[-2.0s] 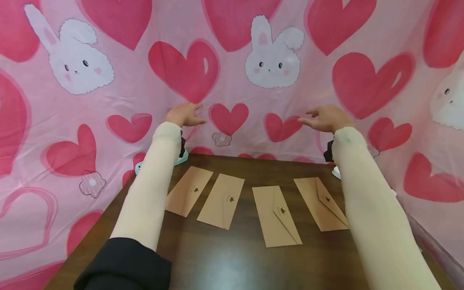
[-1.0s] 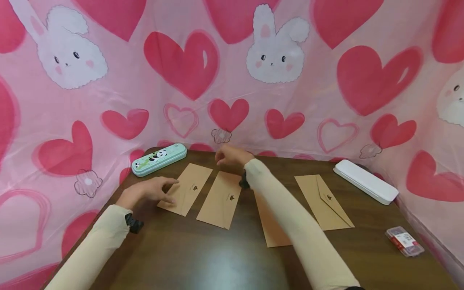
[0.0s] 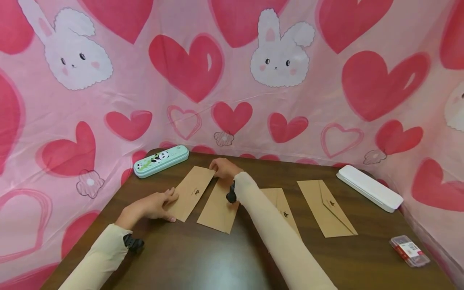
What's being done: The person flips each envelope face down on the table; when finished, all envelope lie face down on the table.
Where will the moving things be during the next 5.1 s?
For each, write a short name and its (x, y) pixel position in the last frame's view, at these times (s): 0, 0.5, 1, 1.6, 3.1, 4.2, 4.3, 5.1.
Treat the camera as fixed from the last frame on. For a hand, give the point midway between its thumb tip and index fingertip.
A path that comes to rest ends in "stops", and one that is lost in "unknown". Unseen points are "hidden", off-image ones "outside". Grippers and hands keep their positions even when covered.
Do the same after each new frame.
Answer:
left hand: (177, 209) (182, 208) (184, 199) (190, 205) (184, 207) (169, 203) (169, 206) (199, 215)
right hand: (211, 172) (199, 159) (194, 159) (192, 159) (198, 171) (205, 164) (204, 167) (239, 181)

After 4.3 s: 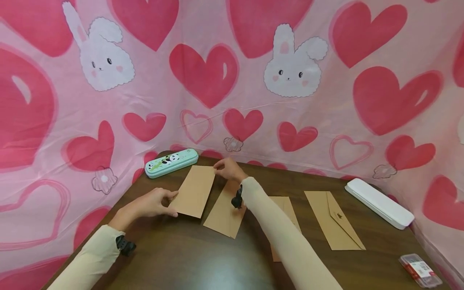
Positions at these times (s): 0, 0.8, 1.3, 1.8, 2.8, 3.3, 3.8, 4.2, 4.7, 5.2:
brown paper envelope: (227, 209) (227, 209) (233, 207) (236, 199) (234, 199) (235, 199) (236, 198) (237, 198) (236, 197) (235, 194)
left hand: (178, 207) (207, 217) (222, 225) (230, 219) (232, 209) (237, 217) (237, 217) (239, 217) (236, 217) (223, 211)
right hand: (213, 171) (246, 186) (254, 191) (245, 175) (234, 167) (235, 168) (245, 168) (243, 178) (237, 182) (246, 174)

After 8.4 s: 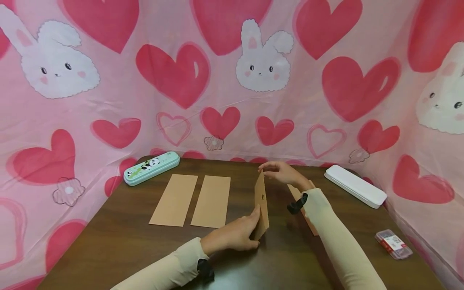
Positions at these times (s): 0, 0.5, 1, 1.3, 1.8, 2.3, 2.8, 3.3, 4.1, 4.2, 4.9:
brown paper envelope: (261, 205) (260, 206) (260, 204) (260, 203) (260, 202) (259, 202) (261, 198) (258, 197) (253, 203) stops
left hand: (262, 226) (261, 224) (273, 226) (273, 226) (273, 226) (270, 225) (256, 216) (248, 217) (248, 229) (262, 225) (319, 232)
right hand: (261, 173) (257, 172) (255, 172) (258, 169) (259, 184) (259, 187) (271, 176) (271, 171) (270, 185) (282, 182) (313, 186)

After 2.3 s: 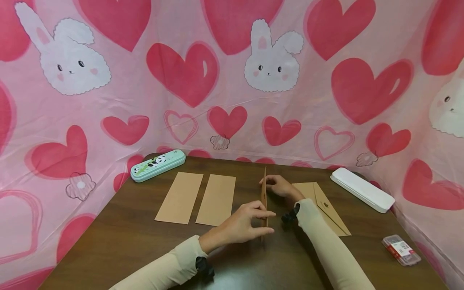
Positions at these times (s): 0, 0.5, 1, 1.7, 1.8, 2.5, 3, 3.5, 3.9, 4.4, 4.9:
brown paper envelope: (322, 208) (322, 208) (322, 208) (322, 208) (322, 208) (320, 208) (315, 207) (313, 201) (309, 198) stops
left hand: (276, 226) (261, 216) (253, 218) (253, 229) (267, 225) (324, 235) (313, 236) (312, 220) (309, 221) (304, 221) (319, 218)
right hand: (264, 187) (277, 177) (277, 172) (276, 185) (288, 184) (319, 188) (320, 189) (315, 176) (305, 167) (300, 167) (300, 167)

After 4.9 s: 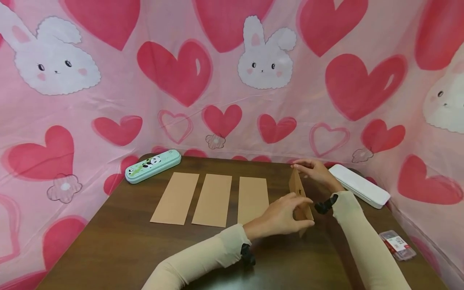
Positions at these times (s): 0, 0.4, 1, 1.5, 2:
left hand: (315, 216) (318, 220) (319, 219) (312, 217) (295, 217)
right hand: (296, 165) (296, 164) (290, 181) (293, 177) (305, 173)

